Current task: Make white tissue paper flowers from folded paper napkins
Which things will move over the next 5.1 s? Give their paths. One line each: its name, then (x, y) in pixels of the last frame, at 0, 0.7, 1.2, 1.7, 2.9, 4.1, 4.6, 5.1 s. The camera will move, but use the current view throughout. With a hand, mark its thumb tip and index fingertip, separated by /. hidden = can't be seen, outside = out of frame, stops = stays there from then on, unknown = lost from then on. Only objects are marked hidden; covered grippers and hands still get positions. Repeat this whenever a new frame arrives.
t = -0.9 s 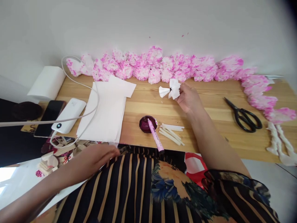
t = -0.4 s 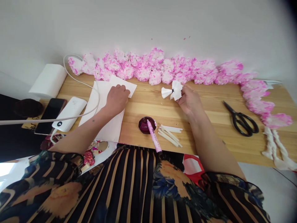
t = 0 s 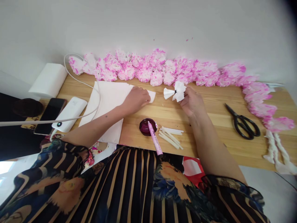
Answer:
white tissue paper flower: (176, 92) (171, 92) (169, 89) (169, 92) (168, 94) (168, 90) (165, 91) (167, 94)
left hand: (146, 101)/(147, 103) (172, 94)/(164, 98) (165, 90)/(164, 91) (167, 95)/(166, 97) (166, 92)/(164, 97) (167, 87)/(163, 87) (162, 90)/(159, 84) (160, 95)/(162, 95)
right hand: (180, 85)/(182, 87) (174, 88)/(173, 92) (174, 89)/(172, 92) (170, 92)/(169, 94) (169, 92)/(168, 95) (170, 92)/(170, 84) (172, 89)/(172, 85) (172, 90)/(173, 87)

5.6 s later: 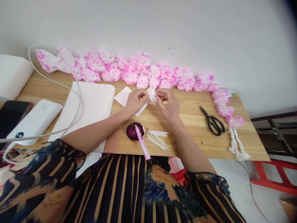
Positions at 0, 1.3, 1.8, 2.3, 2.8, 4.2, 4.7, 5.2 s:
left hand: (149, 95)/(146, 99) (153, 98)/(149, 101) (148, 91)/(147, 97) (152, 96)/(149, 88) (154, 100)/(151, 99) (152, 96)/(149, 96) (148, 96)/(147, 97) (152, 99)/(150, 97)
right hand: (157, 97)/(155, 91) (153, 96)/(154, 99) (159, 91)/(156, 100) (157, 95)/(155, 94) (158, 95)/(160, 92) (154, 98)/(153, 101) (155, 97)/(154, 93) (156, 96)/(154, 98)

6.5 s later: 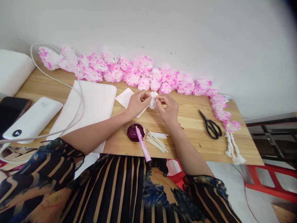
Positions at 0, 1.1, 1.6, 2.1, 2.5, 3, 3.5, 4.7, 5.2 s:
left hand: (151, 98)/(149, 99) (152, 97)/(150, 99) (152, 100)/(150, 103) (152, 97)/(149, 99) (154, 100)/(151, 103) (154, 96)/(150, 98) (150, 92)/(149, 97) (148, 98)/(149, 97) (153, 99)/(150, 98)
right hand: (156, 99)/(154, 100) (158, 99)/(155, 99) (158, 98)/(156, 98) (157, 99)/(154, 101) (156, 99)/(155, 100) (157, 99)/(155, 100) (165, 93)/(163, 95) (158, 96)/(159, 89) (156, 99)/(155, 92)

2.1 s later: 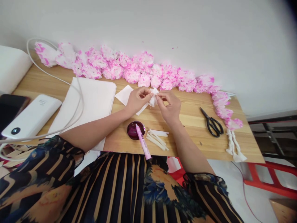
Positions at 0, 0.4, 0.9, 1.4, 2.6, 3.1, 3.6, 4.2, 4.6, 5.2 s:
left hand: (153, 94)/(150, 96) (154, 97)/(151, 100) (154, 93)/(150, 95) (150, 89)/(149, 94) (148, 95)/(149, 94) (153, 96)/(150, 95) (151, 95)/(150, 95) (153, 96)/(150, 95) (151, 92)/(149, 93) (153, 91)/(150, 86)
right hand: (157, 96)/(154, 98) (156, 96)/(155, 97) (157, 96)/(155, 98) (166, 90)/(164, 92) (159, 93)/(159, 86) (156, 96)/(156, 88) (158, 93)/(158, 92) (155, 96)/(154, 98) (154, 97)/(153, 99) (155, 95)/(156, 95)

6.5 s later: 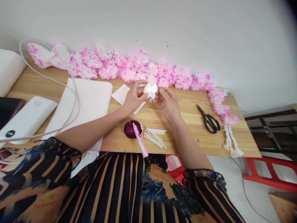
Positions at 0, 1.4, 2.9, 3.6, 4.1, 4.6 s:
right hand: (159, 88)/(157, 89) (152, 94)/(152, 94) (152, 96)/(149, 98) stops

